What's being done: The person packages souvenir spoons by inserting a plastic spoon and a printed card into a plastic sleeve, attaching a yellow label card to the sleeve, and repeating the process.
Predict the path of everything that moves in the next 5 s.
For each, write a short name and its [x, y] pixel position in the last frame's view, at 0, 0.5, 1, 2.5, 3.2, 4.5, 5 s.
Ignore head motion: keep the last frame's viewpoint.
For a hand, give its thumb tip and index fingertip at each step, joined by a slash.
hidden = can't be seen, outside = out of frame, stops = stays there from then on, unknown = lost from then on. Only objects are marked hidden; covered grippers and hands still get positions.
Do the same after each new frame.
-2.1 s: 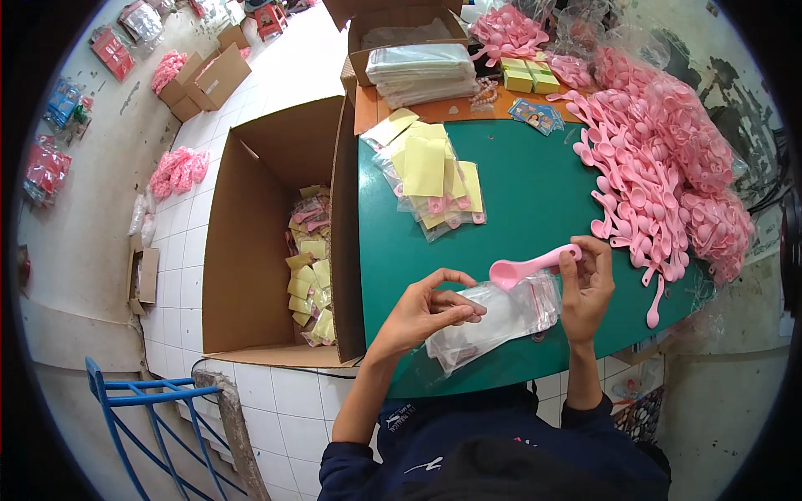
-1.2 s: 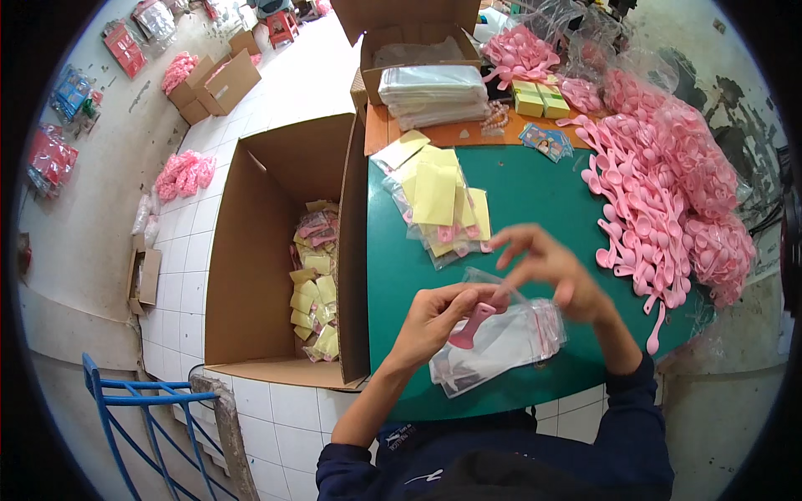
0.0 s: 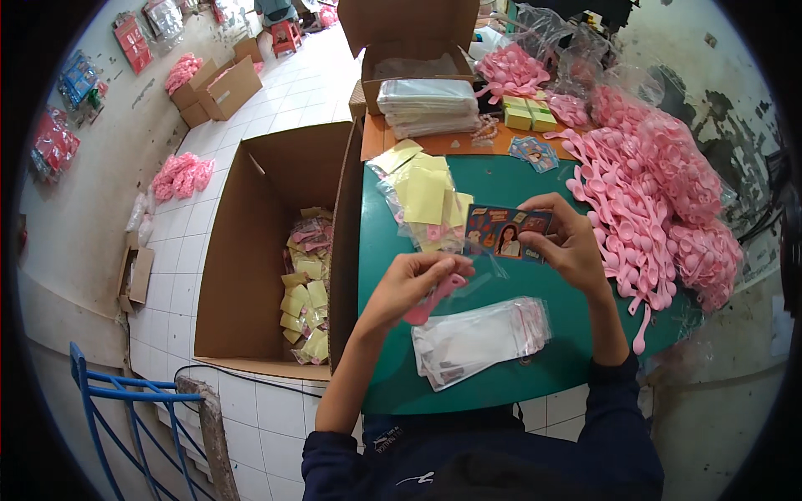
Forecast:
pink plastic spoon: [434, 299] [478, 302] [469, 288] hidden [466, 339] [468, 341] [480, 361]
clear plastic sleeve: [454, 283] [487, 289] [476, 276] [459, 309] [457, 313] [455, 316] [464, 335]
printed card with yellow back: [508, 233] [495, 282] [482, 266] [459, 300] [457, 303] [454, 305] [463, 327]
left hand: [453, 262]/[465, 267] [484, 282]/[477, 241] [442, 290]/[436, 243] [444, 367]/[434, 327] [439, 378]/[425, 335] [444, 358]/[457, 347] [449, 375]/[450, 368]
right hand: [521, 233]/[519, 212] [489, 292]/[489, 270] [502, 271]/[510, 268] [453, 377]/[455, 361] [449, 388]/[450, 374] [479, 363]/[479, 342] [483, 374]/[489, 363]

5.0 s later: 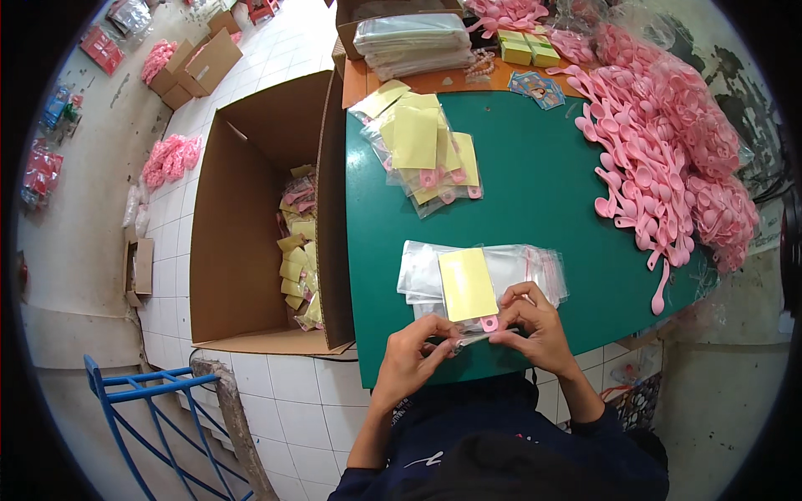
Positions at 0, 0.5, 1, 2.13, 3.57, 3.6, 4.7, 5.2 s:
clear plastic sleeve: [469, 293] [471, 291] [467, 279] [426, 143] [426, 143] [426, 143] [426, 143] [421, 136]
printed card with yellow back: [467, 284] [469, 285] [466, 270] [424, 136] [424, 136] [424, 136] [424, 136] [419, 131]
pink plastic spoon: hidden hidden hidden [583, 213] [570, 234] [565, 236] [506, 230] [383, 268]
clear plastic sleeve: hidden hidden hidden hidden [496, 287] [495, 287] [488, 238] [373, 225]
stack of clear plastic sleeves: [494, 274] [494, 274] [494, 274] [496, 297] [487, 305] stops
left hand: [454, 340]/[455, 331] [462, 330]/[455, 327] [457, 314]/[443, 278] [503, 331]/[486, 274] [499, 275]/[493, 269] [499, 274]/[492, 269] [483, 231]/[498, 228] [337, 219]/[374, 211]
right hand: [492, 337]/[498, 325] [500, 314]/[504, 313] [503, 298]/[496, 273] [599, 217]/[599, 202] [590, 223]/[587, 205] [584, 220]/[581, 202] [531, 206]/[536, 184] [425, 207]/[397, 171]

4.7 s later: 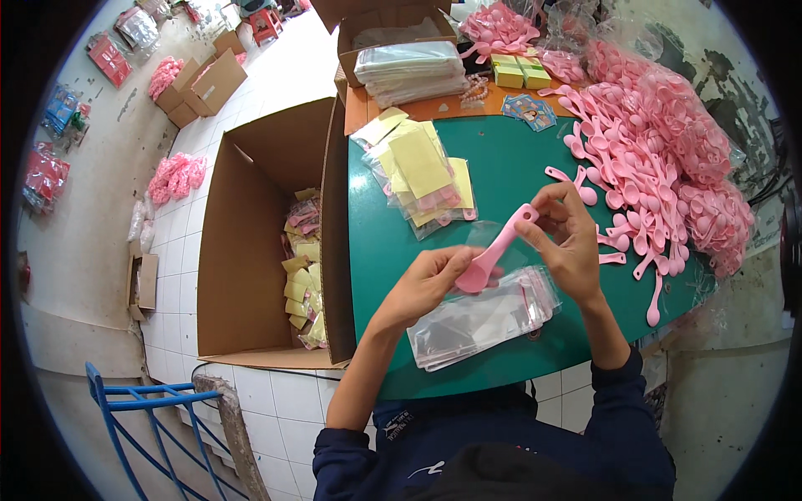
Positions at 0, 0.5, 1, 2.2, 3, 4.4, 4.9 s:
clear plastic sleeve: [422, 169] [418, 162] [419, 118] stops
printed card with yellow back: [420, 163] [415, 157] [418, 111] stops
pink plastic spoon: [496, 249] [382, 287] [373, 299] [446, 255] [469, 259] [459, 260] [456, 262]
clear plastic sleeve: [480, 257] [372, 247] [361, 258] [470, 235] [479, 244] [437, 238] [439, 237]
printed card with yellow back: hidden hidden [525, 109] [495, 229] [476, 235] [435, 226] [437, 230]
pile of packaged spoons with yellow cards: [417, 172] [409, 165] [415, 138] stops
left hand: [475, 250]/[490, 248] [339, 240]/[374, 233] [325, 260]/[358, 255] [447, 225]/[457, 228] [443, 264]/[442, 222] [438, 282]/[418, 240] [435, 275]/[410, 233]
right hand: [519, 225]/[524, 205] [423, 230]/[396, 196] [517, 111]/[529, 101] [507, 219]/[500, 202] [494, 233]/[502, 225] [457, 280]/[446, 258] [450, 303]/[449, 293]

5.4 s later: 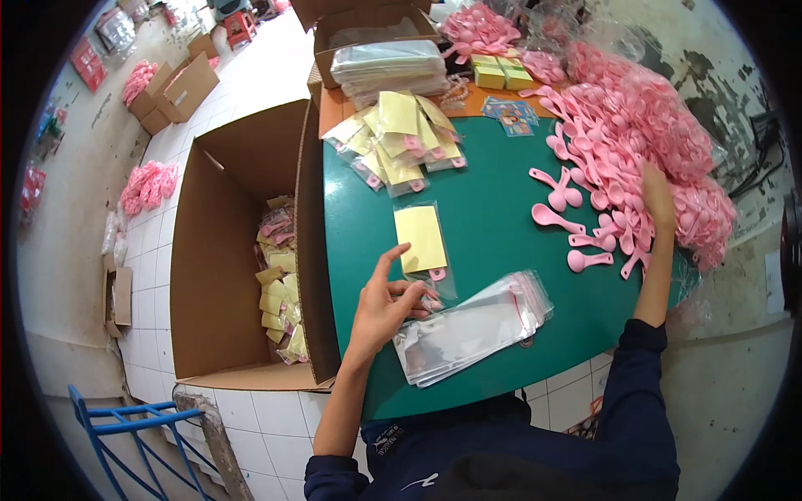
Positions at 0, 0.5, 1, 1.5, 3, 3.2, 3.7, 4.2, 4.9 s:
pink plastic spoon: [436, 273] [443, 268] [448, 269] [450, 265] [449, 204] stops
clear plastic sleeve: [422, 248] [424, 245] [424, 244] [423, 242] [421, 189] stops
printed card with yellow back: [420, 238] [422, 237] [421, 238] [422, 237] [418, 185] stops
pink plastic spoon: [590, 259] [590, 259] [590, 259] [590, 259] [554, 241] [530, 287] [512, 257] [464, 270] [425, 284]
clear plastic sleeve: hidden hidden hidden hidden [483, 312] [480, 309] [464, 280] [456, 268] [425, 267]
left hand: [420, 284]/[405, 249] [412, 285]/[413, 264] [420, 290]/[413, 286] [421, 286]/[409, 279] [475, 304]/[471, 295] [470, 294]/[463, 287] [460, 275]/[455, 254] [445, 258]/[463, 258] [411, 243]/[439, 233]
right hand: [623, 195]/[621, 184] [453, 288]/[451, 269] [455, 270]/[457, 270] [455, 257]/[464, 255] [588, 236]/[575, 240] [544, 293]/[543, 286] [532, 252]/[527, 234] [479, 252]/[468, 231] [521, 118]/[523, 96]

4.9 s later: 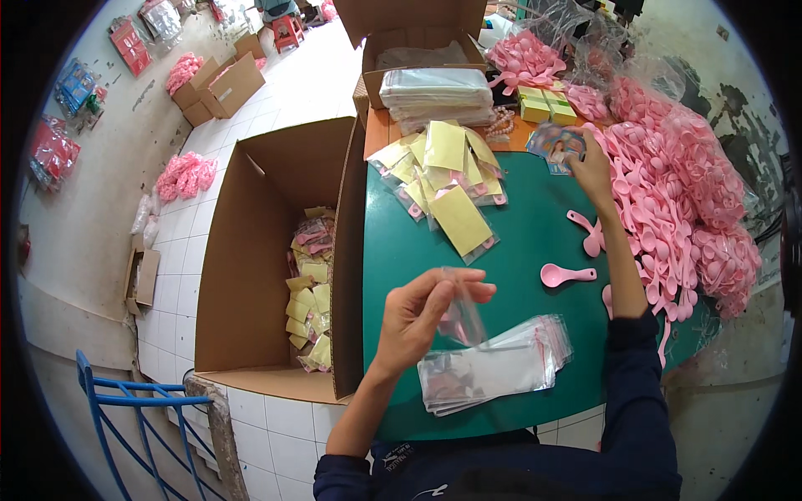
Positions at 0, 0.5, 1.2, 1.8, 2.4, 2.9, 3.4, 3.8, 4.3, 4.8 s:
pink plastic spoon: [456, 323] [478, 315] [460, 347] [471, 330] [499, 299] hidden hidden hidden [488, 322] [493, 315]
clear plastic sleeve: [459, 307] [484, 299] [483, 322] [483, 314] [509, 289] [478, 287] [478, 289] [478, 299] stops
printed card with yellow back: [556, 143] [533, 288] [495, 307] [487, 304] [504, 282] [477, 275] [479, 277] [478, 289] [474, 284] [469, 286]
left hand: [448, 283]/[476, 275] [476, 280]/[490, 281] [490, 308]/[480, 252] [453, 319]/[448, 268] [462, 314]/[441, 263] [467, 337]/[454, 294] [459, 334]/[444, 300] [471, 338]/[461, 295] [470, 334]/[476, 309] [455, 342]/[464, 316]
right hand: [565, 156]/[568, 133] [572, 272]/[560, 250] [503, 313]/[496, 292] [513, 307]/[525, 303] [520, 289]/[525, 277] [488, 344]/[484, 327] [481, 358]/[481, 347] [494, 370]/[497, 363] [604, 277]/[600, 240] [501, 326]/[501, 314]

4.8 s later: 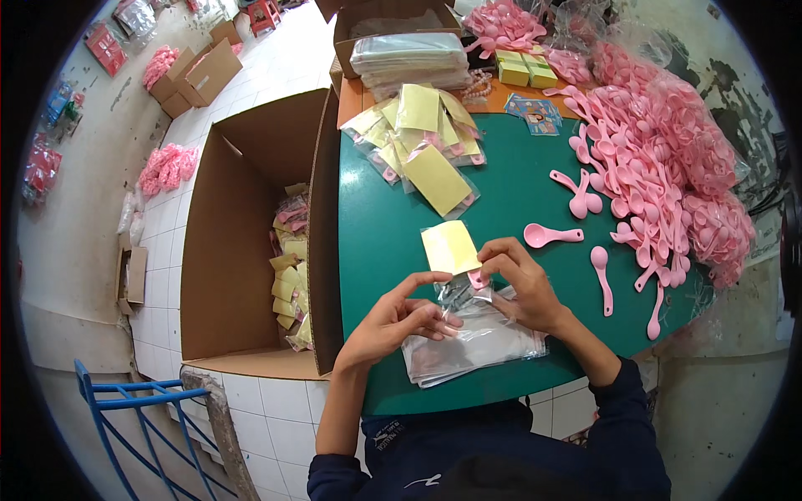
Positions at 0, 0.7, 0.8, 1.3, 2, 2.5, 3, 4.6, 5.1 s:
pink plastic spoon: [477, 278] [466, 286] [464, 288] [471, 290] [467, 289] [466, 289] [464, 239] [439, 224] [439, 224]
clear plastic sleeve: [455, 259] [440, 266] [439, 266] [444, 267] [438, 263] [437, 263] [436, 212] [420, 193] [420, 193]
printed card with yellow back: [450, 248] [438, 259] [437, 260] [440, 261] [435, 256] [435, 257] [432, 203] [419, 186] [419, 186]
pink plastic spoon: [553, 235] [553, 235] [553, 235] [553, 235] [553, 235] [553, 235] [552, 235] [532, 250] [507, 262]
clear plastic sleeve: hidden hidden hidden hidden hidden hidden hidden [479, 274] [494, 264]
left hand: [438, 307]/[446, 280] [479, 332]/[482, 330] [479, 332]/[482, 328] [448, 319]/[436, 309] [436, 294]/[424, 292] [436, 300]/[422, 280] [428, 235]/[419, 208] [482, 276]/[477, 255] [492, 257]/[496, 234]
right hand: [486, 290]/[485, 276] [477, 303]/[476, 288] [475, 304]/[474, 290] [482, 303]/[485, 292] [470, 281]/[483, 276] [470, 282]/[465, 261] [570, 241]/[564, 217] [572, 223]/[573, 208] [538, 231]/[544, 215]

